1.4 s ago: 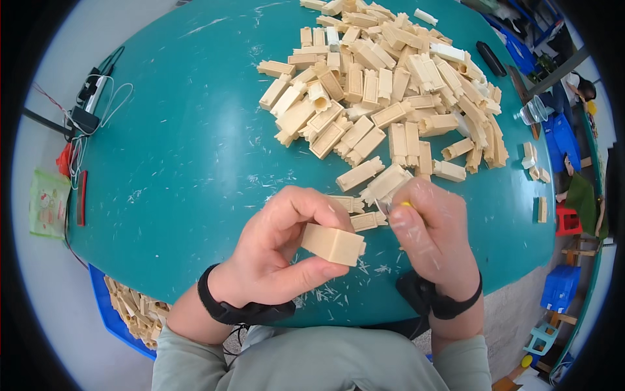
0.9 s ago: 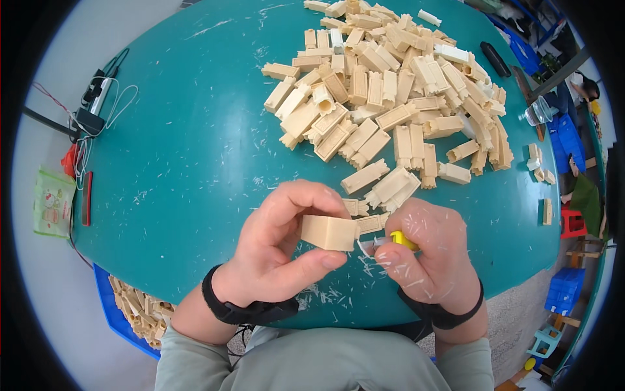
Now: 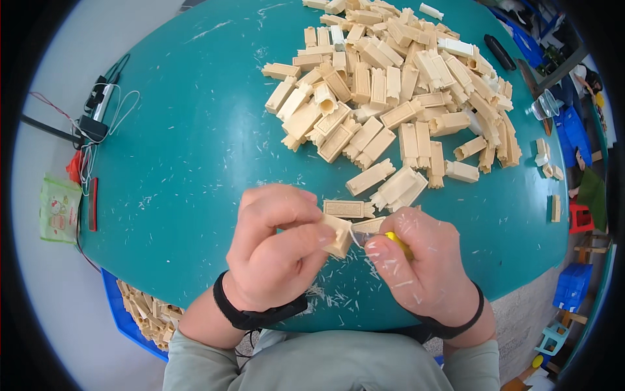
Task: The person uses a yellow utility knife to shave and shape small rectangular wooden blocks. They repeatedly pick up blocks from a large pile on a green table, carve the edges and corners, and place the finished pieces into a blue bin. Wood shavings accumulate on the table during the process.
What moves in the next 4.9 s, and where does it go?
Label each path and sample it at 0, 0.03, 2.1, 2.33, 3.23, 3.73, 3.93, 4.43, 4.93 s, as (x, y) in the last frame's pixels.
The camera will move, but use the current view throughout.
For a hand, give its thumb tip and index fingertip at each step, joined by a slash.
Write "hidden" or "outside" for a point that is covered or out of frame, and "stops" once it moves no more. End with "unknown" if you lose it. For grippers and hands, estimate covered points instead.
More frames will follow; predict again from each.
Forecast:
yellow utility knife: (391, 240) (390, 241) (414, 218) (404, 228) (409, 189) (411, 222) (401, 231) (412, 234) (427, 225)
beige rectangular block: (335, 236) (335, 236) (326, 226) (329, 218) (349, 252) (319, 189) (338, 200) (360, 231) (354, 207)
left hand: (322, 227)/(325, 230) (323, 228)/(325, 232) (342, 256)/(332, 192) (343, 254)/(330, 194) (354, 277)/(347, 231) (329, 225)/(310, 172) (329, 217)/(305, 169) (346, 257)/(349, 199) (339, 246)/(330, 198)
right hand: (361, 250)/(385, 241) (361, 250)/(385, 240) (395, 229)/(399, 224) (377, 242)/(394, 234) (387, 202)/(405, 205) (372, 242)/(391, 220) (369, 237)/(383, 221) (374, 245)/(381, 226) (370, 236)/(393, 198)

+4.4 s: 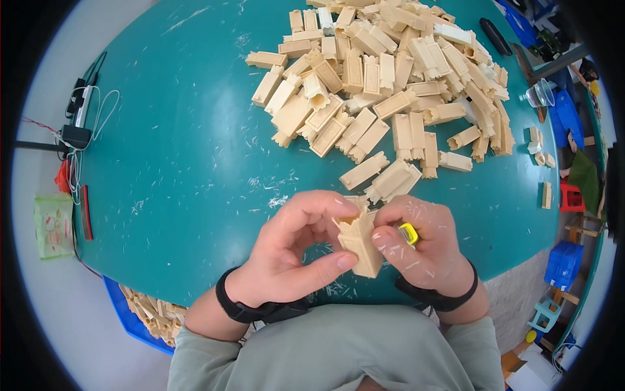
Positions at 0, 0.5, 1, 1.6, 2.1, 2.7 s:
yellow utility knife: (407, 234) (423, 227) (422, 234) (428, 213) (431, 207) (411, 228)
beige rectangular block: (359, 243) (355, 227) (352, 230) (236, 187) (232, 211) (232, 211)
beige rectangular block: (344, 204) (344, 204) (344, 204) (344, 204) (342, 197) (349, 233)
left hand: (345, 259)/(347, 206) (339, 252)/(328, 207) (326, 237)/(331, 214) (249, 179)/(242, 171) (337, 212)/(341, 190) (346, 250)/(341, 195)
right hand: (372, 245)/(378, 225) (368, 237)/(389, 200) (369, 241)/(390, 206) (383, 213)/(397, 199) (387, 208)/(399, 196) (368, 240)/(378, 212)

